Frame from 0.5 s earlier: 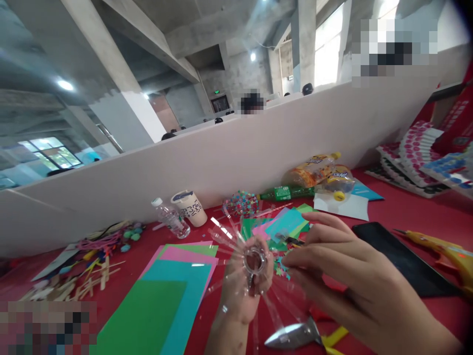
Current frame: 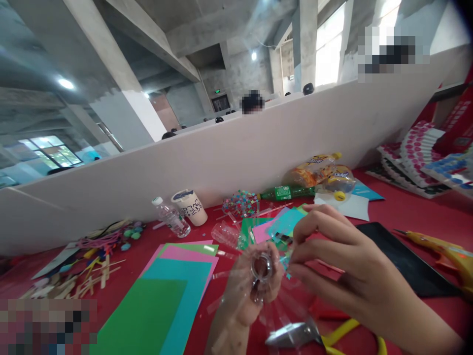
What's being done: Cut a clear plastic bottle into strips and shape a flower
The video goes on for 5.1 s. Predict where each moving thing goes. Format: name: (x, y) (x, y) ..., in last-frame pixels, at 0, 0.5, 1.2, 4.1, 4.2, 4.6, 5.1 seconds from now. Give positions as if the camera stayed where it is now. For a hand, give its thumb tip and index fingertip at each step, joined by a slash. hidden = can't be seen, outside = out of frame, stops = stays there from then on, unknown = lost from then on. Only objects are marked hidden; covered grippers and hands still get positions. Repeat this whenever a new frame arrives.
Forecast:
clear plastic bottle cut into strips: (261, 267) (261, 265) (262, 267) (268, 279) (267, 280) (263, 272) (256, 265)
right hand: (299, 259)/(294, 271) (298, 258)/(279, 258) (296, 279)/(279, 271) (296, 276)/(270, 268) (298, 276)/(269, 268) (289, 284)/(283, 281) (328, 282)/(327, 290)

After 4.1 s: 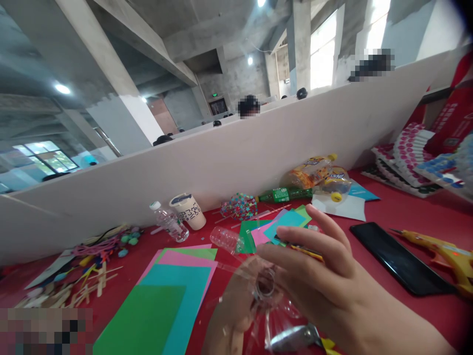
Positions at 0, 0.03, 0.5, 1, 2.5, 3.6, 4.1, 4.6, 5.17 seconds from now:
clear plastic bottle cut into strips: (265, 282) (263, 283) (260, 276) (254, 268) (252, 263) (250, 261) (250, 260) (248, 265) (249, 267)
right hand: (292, 279)/(266, 271) (293, 278)/(265, 271) (286, 287)/(279, 284) (322, 283)/(321, 291) (294, 265)/(279, 268) (278, 269)/(265, 269) (275, 262)/(267, 276) (276, 268)/(267, 277) (279, 276)/(267, 288)

